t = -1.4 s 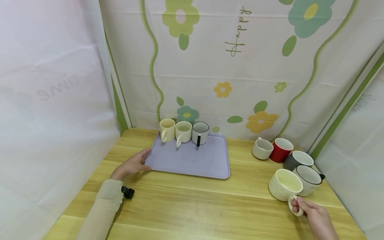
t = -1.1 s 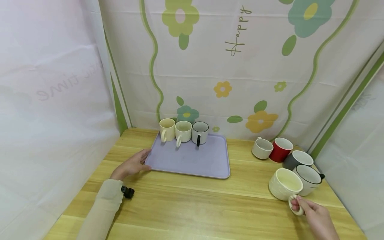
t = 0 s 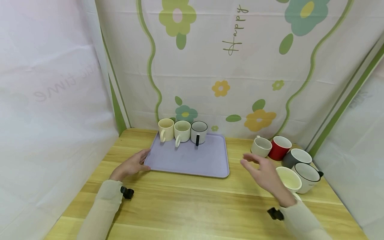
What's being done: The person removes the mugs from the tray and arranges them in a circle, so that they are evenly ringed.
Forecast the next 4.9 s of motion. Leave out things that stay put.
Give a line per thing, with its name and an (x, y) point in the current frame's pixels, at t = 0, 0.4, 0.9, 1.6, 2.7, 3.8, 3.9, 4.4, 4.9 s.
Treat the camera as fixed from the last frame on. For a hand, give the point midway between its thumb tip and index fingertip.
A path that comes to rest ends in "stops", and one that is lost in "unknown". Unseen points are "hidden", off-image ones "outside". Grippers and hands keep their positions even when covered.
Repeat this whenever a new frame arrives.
white mug with black rim and handle: (199, 132) (199, 132) (199, 132) (198, 137) (227, 157) (260, 171) stops
right hand: (243, 158) (207, 145) (195, 141) (196, 145) (225, 168) (254, 181) (253, 180) (252, 179) (257, 184)

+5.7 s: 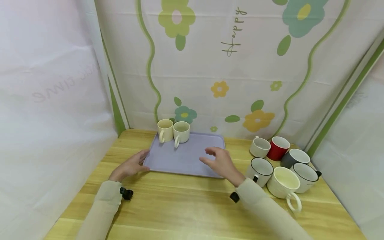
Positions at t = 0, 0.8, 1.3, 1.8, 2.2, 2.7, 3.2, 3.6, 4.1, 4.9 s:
off-white mug with ring handle: (181, 132) (181, 132) (180, 135) (178, 144) (185, 149) (212, 142) (237, 143) (245, 145) (246, 149) (245, 150)
right hand: (201, 155) (175, 144) (175, 146) (173, 153) (176, 158) (199, 147) (221, 140) (229, 138) (231, 142) (230, 144)

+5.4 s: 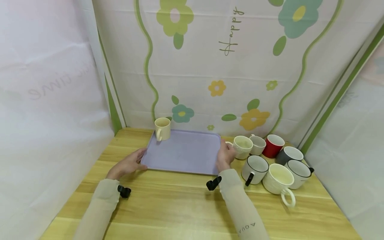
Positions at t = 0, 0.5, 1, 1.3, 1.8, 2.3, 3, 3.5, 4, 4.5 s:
slim pale yellow mug: (163, 128) (163, 128) (163, 128) (163, 128) (161, 134) (160, 144) (188, 144) (221, 143) (234, 149) (238, 154)
right hand: (221, 142) (188, 134) (165, 138) (158, 138) (158, 140) (158, 151) (184, 145) (214, 146) (226, 152) (229, 157)

